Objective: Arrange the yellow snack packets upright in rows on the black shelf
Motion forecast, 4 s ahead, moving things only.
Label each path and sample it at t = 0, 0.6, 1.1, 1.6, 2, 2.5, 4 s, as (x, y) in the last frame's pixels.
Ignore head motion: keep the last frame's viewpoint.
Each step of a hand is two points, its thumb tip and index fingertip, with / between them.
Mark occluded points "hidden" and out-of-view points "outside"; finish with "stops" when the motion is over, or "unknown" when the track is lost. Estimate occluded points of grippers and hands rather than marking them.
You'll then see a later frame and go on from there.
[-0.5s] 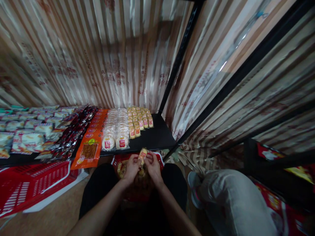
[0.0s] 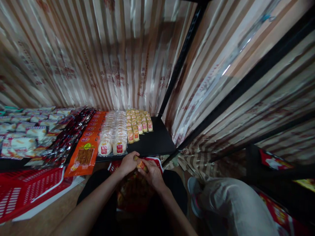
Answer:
yellow snack packet with red label: (141, 165) (146, 137) (142, 132) stops
left hand: (138, 159)/(140, 156) (141, 146)/(143, 141) (140, 143)/(143, 138) (139, 145)/(141, 140) (138, 148)/(141, 140) (138, 148)/(140, 140) (132, 187)/(135, 181)
right hand: (140, 169)/(140, 159) (145, 140)/(147, 139) (142, 133)/(145, 132) (143, 135)/(143, 133) (143, 135)/(143, 135) (143, 134)/(143, 134) (136, 181)/(134, 178)

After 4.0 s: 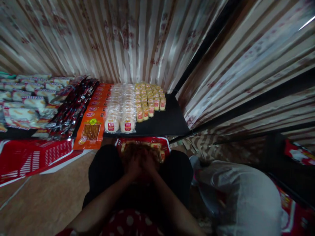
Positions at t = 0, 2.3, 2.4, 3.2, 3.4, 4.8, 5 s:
yellow snack packet with red label: hidden (139, 153) (139, 155) (163, 119) (163, 115) (158, 108) (159, 106)
left hand: (140, 163)/(142, 157) (137, 149)/(138, 150) (137, 149)/(138, 149) (158, 124)/(160, 121) (160, 121)/(162, 118) (157, 121)/(161, 115) (161, 121)/(164, 114)
right hand: (143, 157)/(141, 154) (141, 161)/(137, 152) (141, 160)/(137, 150) (162, 124)/(164, 120) (162, 119)/(164, 116) (162, 114)/(161, 108) (168, 112)/(165, 108)

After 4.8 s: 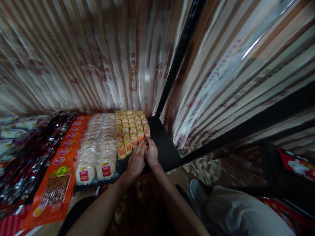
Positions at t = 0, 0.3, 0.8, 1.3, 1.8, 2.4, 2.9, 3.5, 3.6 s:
right hand: (146, 144)/(144, 136) (152, 141)/(148, 136) (149, 124)/(151, 120) (144, 124)/(147, 119) (146, 122)/(146, 118) (145, 117)/(144, 115) (147, 116)/(145, 115) (152, 117)/(148, 116) (156, 119)/(151, 117)

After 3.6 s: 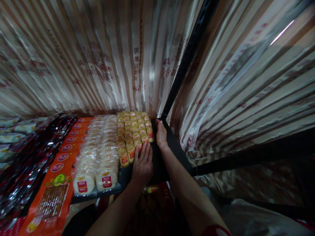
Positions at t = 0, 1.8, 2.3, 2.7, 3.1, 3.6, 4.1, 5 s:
yellow snack packet with red label: hidden hidden hidden hidden hidden (125, 226) (141, 203) (158, 152)
left hand: (151, 160)/(153, 149) (115, 211)/(118, 206) (113, 213)/(117, 205) unknown
right hand: (161, 122)/(156, 120) (120, 213)/(114, 209) (118, 207)/(113, 206) unknown

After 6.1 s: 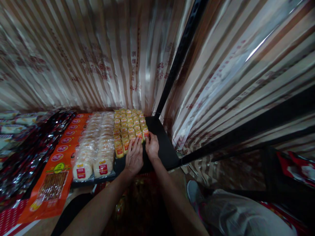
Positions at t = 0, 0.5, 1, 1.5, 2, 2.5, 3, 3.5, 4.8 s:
left hand: (141, 154)/(143, 144) (143, 153)/(146, 143) (147, 152)/(149, 141) (147, 151)/(148, 141) (147, 151)/(148, 140) (147, 151)/(148, 141) (147, 152)/(148, 143) (144, 173)/(148, 169) (120, 186)/(118, 181)
right hand: (148, 137)/(148, 133) (147, 137)/(147, 135) (152, 135)/(150, 132) (149, 125)/(146, 121) unknown

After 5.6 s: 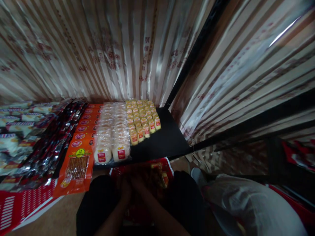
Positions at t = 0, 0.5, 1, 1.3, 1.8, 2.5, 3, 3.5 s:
yellow snack packet with red label: hidden hidden (141, 187) (148, 176) (160, 158) (151, 145) (150, 136) (148, 135)
left hand: (128, 179)/(129, 175) (131, 181)/(133, 179) (137, 177)/(140, 172) (143, 174)/(144, 172) (159, 167)/(157, 163) (148, 154)/(150, 147) (147, 145)/(147, 139) (147, 143)/(147, 137)

